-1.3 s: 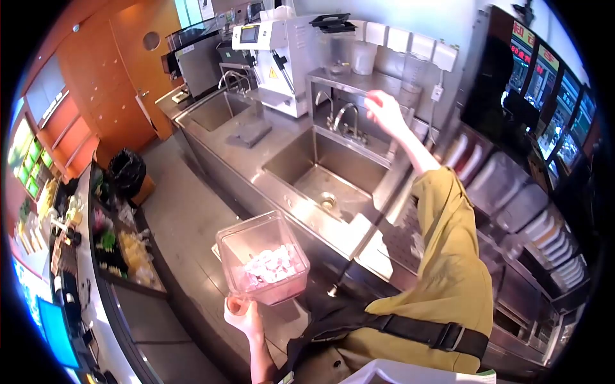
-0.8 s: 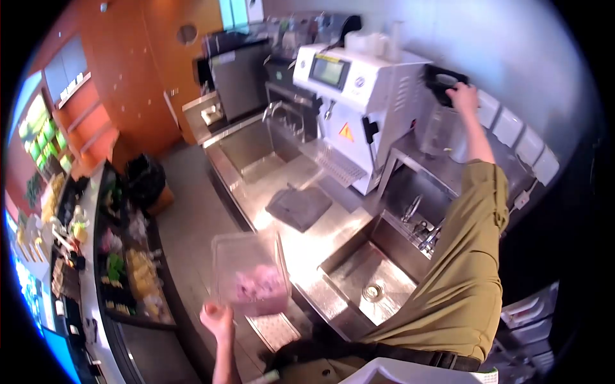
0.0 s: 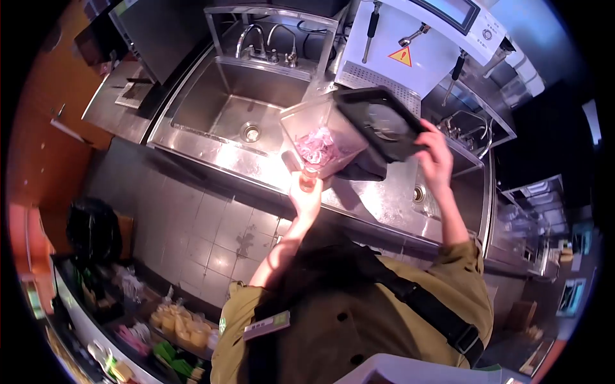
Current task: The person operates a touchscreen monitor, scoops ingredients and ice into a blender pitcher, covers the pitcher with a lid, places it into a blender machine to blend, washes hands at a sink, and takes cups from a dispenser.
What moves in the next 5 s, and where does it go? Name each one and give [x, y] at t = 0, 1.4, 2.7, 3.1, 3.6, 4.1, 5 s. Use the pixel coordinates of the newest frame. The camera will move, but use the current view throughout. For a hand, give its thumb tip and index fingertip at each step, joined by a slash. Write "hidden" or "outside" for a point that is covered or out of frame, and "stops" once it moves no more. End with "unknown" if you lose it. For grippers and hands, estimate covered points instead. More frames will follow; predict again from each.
clear blender pitcher with pink contents: [321, 139] [300, 134] outside stops
black pitcher lid: [381, 122] [301, 80] hidden hidden hidden hidden hidden
left hand: [317, 179]/[309, 179] outside unknown
right hand: [418, 152]/[422, 142] [294, 151]/[296, 154] unknown

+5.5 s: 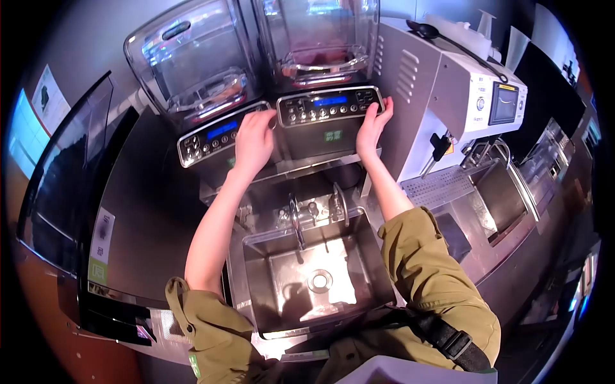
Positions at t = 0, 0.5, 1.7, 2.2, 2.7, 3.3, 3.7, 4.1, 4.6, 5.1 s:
metal faucet handle: hidden hidden hidden [522, 168] [498, 151] [496, 151] [499, 152] [508, 156] hidden hidden
left hand: [266, 127]/[273, 113] [283, 131]/[294, 116] [480, 242]/[488, 237] [495, 223]/[495, 220] [496, 195]/[494, 193] [492, 191]/[490, 189] [493, 199]/[489, 198] [505, 204]/[502, 207] [559, 193]/[557, 191] [551, 172]/[548, 172]
right hand: [374, 104]/[390, 99] [376, 104]/[387, 96] [525, 253]/[525, 232] [532, 222]/[528, 220] [492, 162]/[494, 148] [503, 181]/[497, 181] [494, 162]/[492, 159] [514, 181]/[511, 182] [563, 239]/[559, 239] [562, 251]/[561, 252]

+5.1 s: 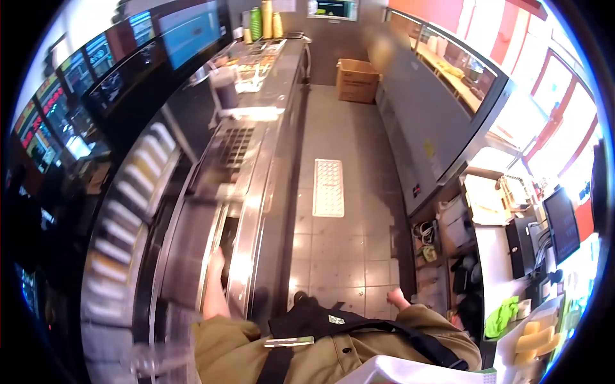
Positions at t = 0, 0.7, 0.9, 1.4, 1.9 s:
left hand: [218, 249]/[218, 251] [231, 173]/[229, 179] [278, 103]/[274, 104] [338, 60]/[339, 60] [316, 38]/[316, 38]
right hand: [386, 296]/[386, 298] [368, 160]/[368, 162] [346, 108]/[345, 111] [379, 120]/[380, 122] [326, 44]/[328, 44]

